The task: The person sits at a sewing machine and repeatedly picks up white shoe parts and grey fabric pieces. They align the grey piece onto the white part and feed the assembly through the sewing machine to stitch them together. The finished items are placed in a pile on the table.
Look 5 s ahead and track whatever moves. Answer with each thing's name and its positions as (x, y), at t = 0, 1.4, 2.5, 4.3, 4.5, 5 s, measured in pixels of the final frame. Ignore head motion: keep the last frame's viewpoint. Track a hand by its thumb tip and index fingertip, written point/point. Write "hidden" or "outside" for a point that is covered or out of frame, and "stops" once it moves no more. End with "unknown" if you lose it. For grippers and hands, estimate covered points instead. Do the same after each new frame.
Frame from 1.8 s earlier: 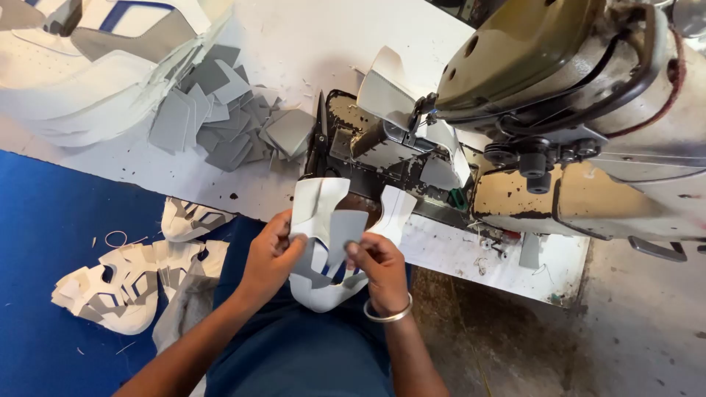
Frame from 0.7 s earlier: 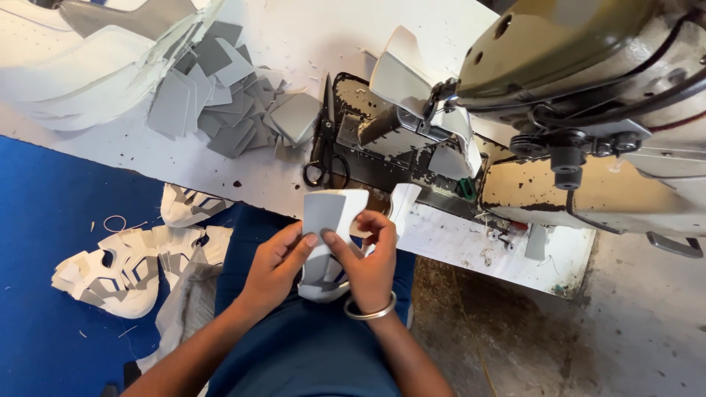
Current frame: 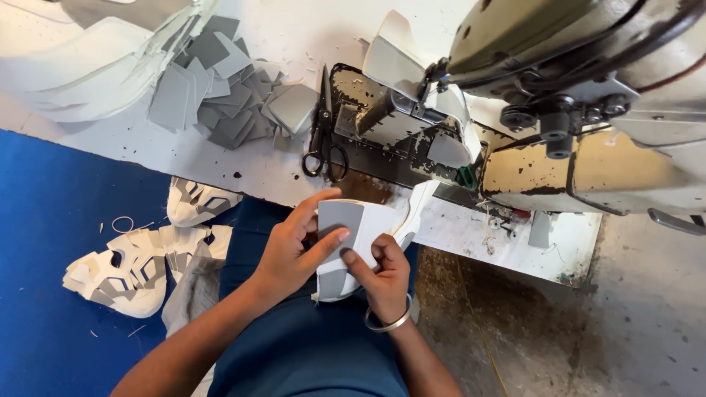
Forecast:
black scissors: (324, 132) (324, 132) (324, 132) (335, 131) (342, 124) (326, 103)
white shoe upper: (359, 245) (419, 115) (439, 88) (441, 82) stops
grey fabric piece: (338, 224) (398, 101) (394, 77) (399, 58) stops
left hand: (342, 235)/(336, 195) (395, 131)/(406, 101) (410, 102)/(414, 73) unknown
right hand: (349, 258)/(362, 248) (406, 146)/(432, 133) (451, 122)/(453, 108) (326, 150)/(330, 158) (328, 150)/(343, 158) (338, 172)/(363, 143)

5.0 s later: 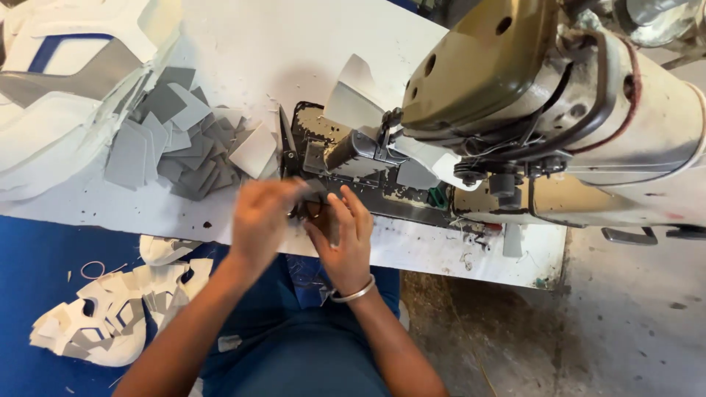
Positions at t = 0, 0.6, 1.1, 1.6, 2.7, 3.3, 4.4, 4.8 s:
white shoe upper: (72, 83) (57, 56) (129, 206) (311, 269) (321, 281) (334, 303) (372, 204) (376, 188)
grey fabric piece: (303, 190) (340, 290) (370, 269) (366, 260) (296, 268) (305, 298) (384, 142) (380, 135)
left hand: (286, 198)/(294, 186) (8, 22)/outside (131, 222)/(94, 199) (279, 265)/(288, 247) (292, 285)/(307, 271) (316, 297)/(299, 251) (378, 176)/(389, 157) (370, 182)/(378, 149)
right hand: (311, 224)/(333, 196) (349, 278)/(346, 275) (376, 272)/(367, 265) (377, 265)/(382, 262) (312, 276)/(338, 251) (326, 312)/(334, 300) (375, 205)/(388, 193) (380, 201)/(406, 182)

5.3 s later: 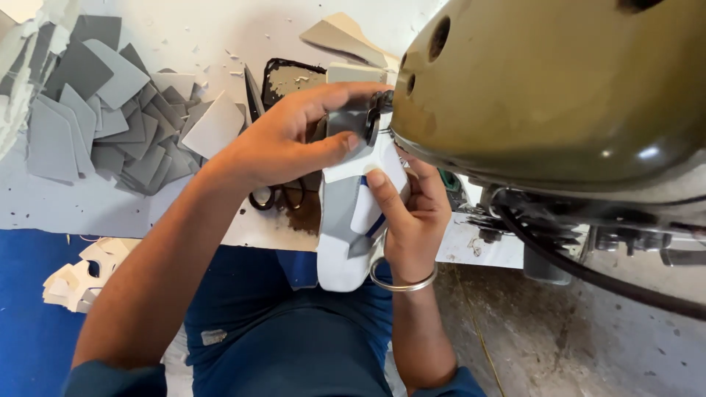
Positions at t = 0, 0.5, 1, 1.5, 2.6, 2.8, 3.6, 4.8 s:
black scissors: (260, 138) (260, 138) (260, 138) (262, 177) (285, 151) (285, 148) stops
white shoe upper: (347, 40) (347, 40) (347, 40) (290, 40) outside hidden hidden hidden
white shoe upper: (353, 187) (384, 138) (364, 58) (373, 87) stops
white shoe upper: hidden hidden hidden hidden outside outside outside (299, 249)
grey fabric piece: (336, 42) hidden hidden hidden outside hidden hidden hidden
grey fabric piece: (347, 110) (340, 95) (345, 82) (338, 76) stops
grey fabric piece: hidden hidden hidden hidden hidden hidden (307, 265) (428, 234)
left hand: (357, 142)/(383, 91) (355, 142)/(353, 83) (366, 120)/(349, 63) (261, 73)/(275, 84) outside (226, 80)/(186, 25) (198, 237)/(206, 230) (230, 257)/(225, 240)
right hand: (376, 176)/(397, 145) (407, 147)/(424, 118) (446, 140)/(470, 120) (258, 205)/(277, 185) (279, 183)/(285, 186) (276, 187)/(297, 186) (305, 259)/(301, 249) (425, 249)/(427, 243)

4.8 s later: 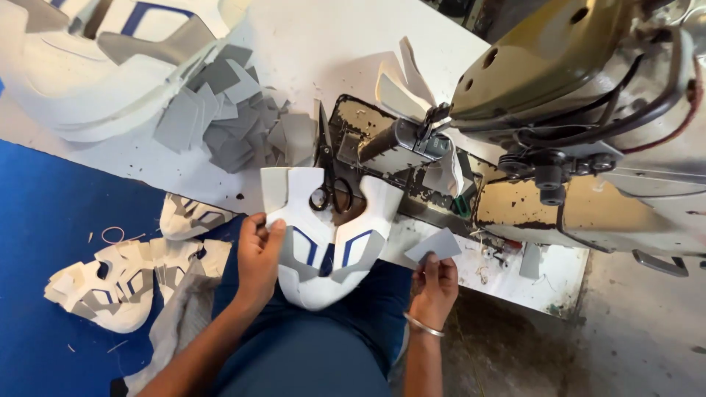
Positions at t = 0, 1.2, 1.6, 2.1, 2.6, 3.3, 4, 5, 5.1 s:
white shoe upper: (325, 243) (344, 256) (346, 263) (367, 271) (398, 214) (394, 202) (398, 188) (425, 159) (426, 150)
grey fabric piece: (434, 247) (330, 227) (330, 239) (353, 251) (399, 175) (398, 161) (405, 134) (405, 114) (402, 112)
left hand: (279, 224)/(275, 214) (319, 251)/(330, 238) (326, 255)/(329, 233) (358, 258)/(368, 242) (408, 178)/(418, 158) (413, 158)/(418, 145) (401, 157)/(410, 131) (414, 141)/(419, 107) (412, 142)/(417, 107)
right hand: (430, 259)/(432, 256) (338, 245)/(359, 226) (338, 263)/(346, 251) (360, 280)/(373, 253) (404, 207)/(432, 180) (406, 190)/(436, 164) (407, 193)/(440, 166) (443, 160)/(447, 152) (446, 155)/(453, 145)

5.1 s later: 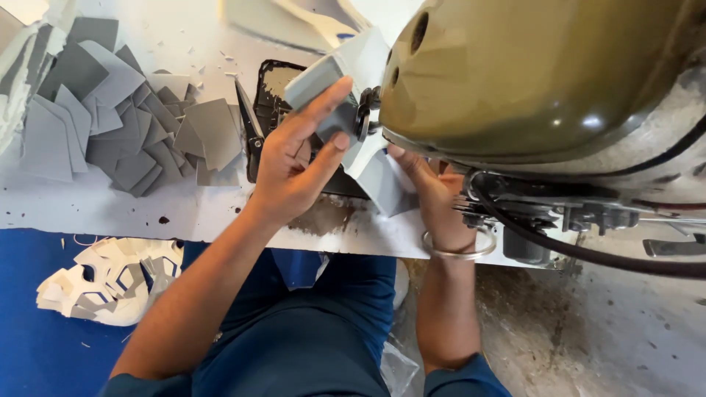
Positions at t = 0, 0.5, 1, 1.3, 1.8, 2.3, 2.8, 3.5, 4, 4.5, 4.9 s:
black scissors: (253, 132) (253, 132) (262, 165) (295, 189) (298, 196) (284, 151) stops
white shoe upper: (298, 22) (298, 22) (243, 13) (178, 7) (78, 9) hidden hidden hidden hidden hidden hidden
white shoe upper: (370, 143) (346, 58) (364, 85) stops
white shoe upper: hidden hidden outside outside outside outside outside outside (45, 218) (311, 252) (315, 262)
grey fabric piece: (270, 22) (270, 22) (244, 34) (228, 42) hidden hidden hidden hidden hidden hidden hidden
grey fabric piece: (323, 97) (314, 83) stops
grey fabric piece: hidden hidden hidden hidden hidden (188, 141) (191, 149) (330, 275) (361, 249) (356, 245) (288, 265)
left hand: (343, 144)/(339, 90) (341, 122)/(327, 63) outside (250, 21)/outside (164, 47)/(92, 28) (178, 134)/(152, 102) (199, 159)/(193, 161) outside outside (250, 285)/(258, 257) (262, 295)/(277, 267)
right hand: (397, 149)/(407, 126) (377, 167)/(396, 157) (258, 206)/(278, 192) (278, 233)/(289, 233) (290, 189)/(285, 187) (266, 190)/(289, 190) (283, 237)/(297, 220) (334, 277)/(333, 270) (368, 262)/(367, 254) (365, 261)/(368, 252) (300, 282)/(303, 265)

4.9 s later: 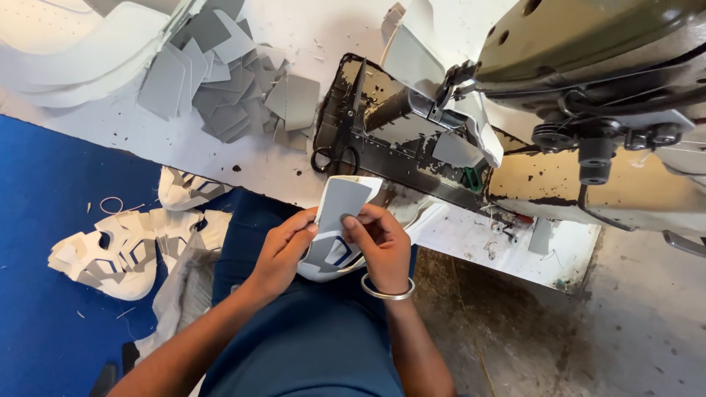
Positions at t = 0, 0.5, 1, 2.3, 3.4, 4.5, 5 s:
white shoe upper: (344, 232) (344, 231) (349, 235) (373, 246) (388, 181) (418, 136) (397, 70)
grey fabric piece: (342, 205) (333, 206) (331, 217) (374, 230) (411, 101) (406, 74) (393, 66)
left hand: (314, 228)/(327, 211) (318, 229)/(327, 218) (317, 235)/(328, 222) (379, 233)/(385, 219) (407, 133)/(420, 103) (424, 105)/(437, 70) (424, 78)/(420, 40)
right hand: (350, 222)/(353, 210) (339, 222)/(363, 204) (338, 241)/(346, 228) (372, 258)/(386, 234) (415, 149)/(443, 139) (452, 119)/(463, 103) (462, 132)/(483, 116)

